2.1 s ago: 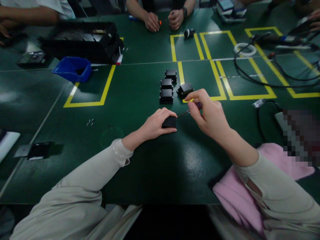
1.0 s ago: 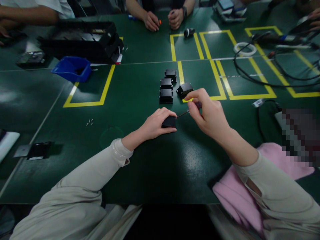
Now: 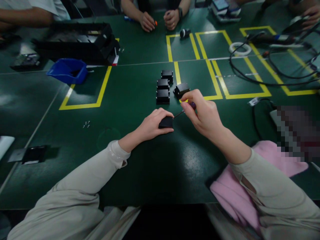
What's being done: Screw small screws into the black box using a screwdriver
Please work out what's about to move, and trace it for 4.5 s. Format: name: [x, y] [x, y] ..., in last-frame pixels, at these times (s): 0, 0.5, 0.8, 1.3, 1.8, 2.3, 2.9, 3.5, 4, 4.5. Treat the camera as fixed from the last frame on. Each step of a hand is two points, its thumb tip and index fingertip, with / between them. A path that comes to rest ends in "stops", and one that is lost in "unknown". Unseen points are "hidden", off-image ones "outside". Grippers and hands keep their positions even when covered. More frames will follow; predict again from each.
small black box: [166, 122] [166, 122] [165, 123] [164, 122] [164, 122] [166, 128] [165, 127] [165, 127] [165, 127] [165, 123]
left hand: [174, 130]/[172, 119] [174, 130]/[172, 120] [174, 130]/[172, 120] [173, 131]/[171, 120] [173, 131]/[171, 119] [171, 119]/[171, 117] [172, 117]/[171, 118] [172, 117]/[173, 119] [170, 117]/[171, 120] [167, 131]/[168, 118]
right hand: [182, 104]/[180, 102] [181, 104]/[180, 104] [183, 104]/[179, 100] [180, 106]/[179, 104] [181, 106]/[179, 104] [185, 106]/[180, 101] [185, 105]/[182, 104] [190, 101]/[187, 102] [190, 101]/[186, 102] [185, 106]/[181, 106]

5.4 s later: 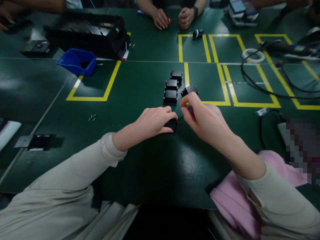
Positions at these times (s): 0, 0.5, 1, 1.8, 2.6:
purple-handled screwdriver: [185, 114] [188, 110] [189, 109] [215, 82] [167, 113]
left hand: [171, 130]/[173, 118] [177, 124]/[176, 119] [177, 120]/[178, 115] [170, 115]/[168, 118] [32, 150]/[26, 151]
right hand: [183, 109]/[180, 106] [183, 109]/[179, 104] [186, 108]/[182, 102] [214, 86]/[208, 89] [169, 129]/[164, 117]

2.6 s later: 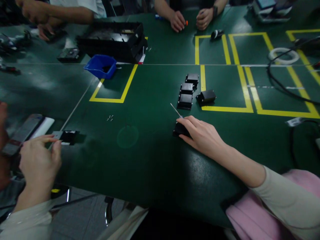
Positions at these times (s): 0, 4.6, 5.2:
small black box: [181, 129] [181, 137] [184, 139]
purple-handled screwdriver: [182, 118] [177, 128] [224, 130]
left hand: [62, 144]/[57, 144] [85, 119]/[75, 119] [188, 147]/[190, 135]
right hand: [182, 134]/[178, 122] [186, 143]/[174, 135] [222, 122]/[220, 130]

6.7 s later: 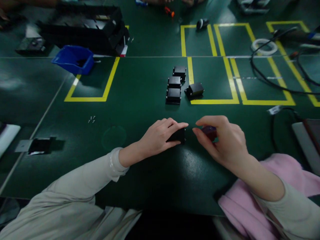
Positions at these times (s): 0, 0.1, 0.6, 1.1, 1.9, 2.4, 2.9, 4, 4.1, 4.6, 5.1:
small black box: [177, 135] [177, 135] [179, 134] [181, 131] stops
purple-handled screwdriver: [202, 131] [202, 133] [201, 133] [198, 122] [201, 128] stops
left hand: [180, 142]/[185, 125] [179, 142]/[186, 127] [182, 141]/[186, 126] [183, 137]/[187, 122] [188, 138]/[184, 124] stops
right hand: [195, 130]/[196, 126] [195, 129]/[196, 130] [198, 129]/[197, 132] [191, 115]/[193, 120] [198, 119]/[199, 123] [202, 120]/[196, 120] [198, 122]/[196, 123] [196, 124]/[195, 126] [197, 123]/[195, 126] [200, 123]/[192, 122] [197, 124]/[195, 124]

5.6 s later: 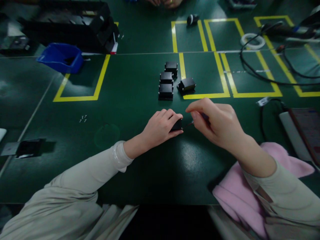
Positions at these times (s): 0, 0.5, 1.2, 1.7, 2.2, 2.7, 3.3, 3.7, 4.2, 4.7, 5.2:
small black box: [175, 125] [176, 125] [175, 125] [176, 124] [176, 125] [175, 125] [176, 125] [175, 125] [174, 125] [172, 118] [174, 117]
purple-handled screwdriver: [195, 121] [195, 121] [195, 120] [195, 120] [195, 120] [194, 121] [194, 120] [194, 120] [196, 120] [197, 113] [205, 112]
left hand: [182, 132]/[180, 118] [182, 132]/[180, 118] [182, 132]/[180, 118] [182, 132]/[180, 118] [182, 132]/[180, 118] [182, 131]/[180, 118] [182, 131]/[180, 118] [182, 131]/[180, 117] [176, 130]/[180, 118] [174, 122]/[179, 113] [175, 123]/[181, 114]
right hand: [191, 113]/[187, 114] [189, 115]/[187, 117] [191, 114]/[187, 113] [191, 114]/[187, 115] [191, 113]/[185, 110] [187, 117]/[185, 117] [191, 114]/[186, 111] [188, 116]/[186, 115] [192, 112]/[189, 111] [193, 106]/[196, 108] [204, 104]/[205, 107]

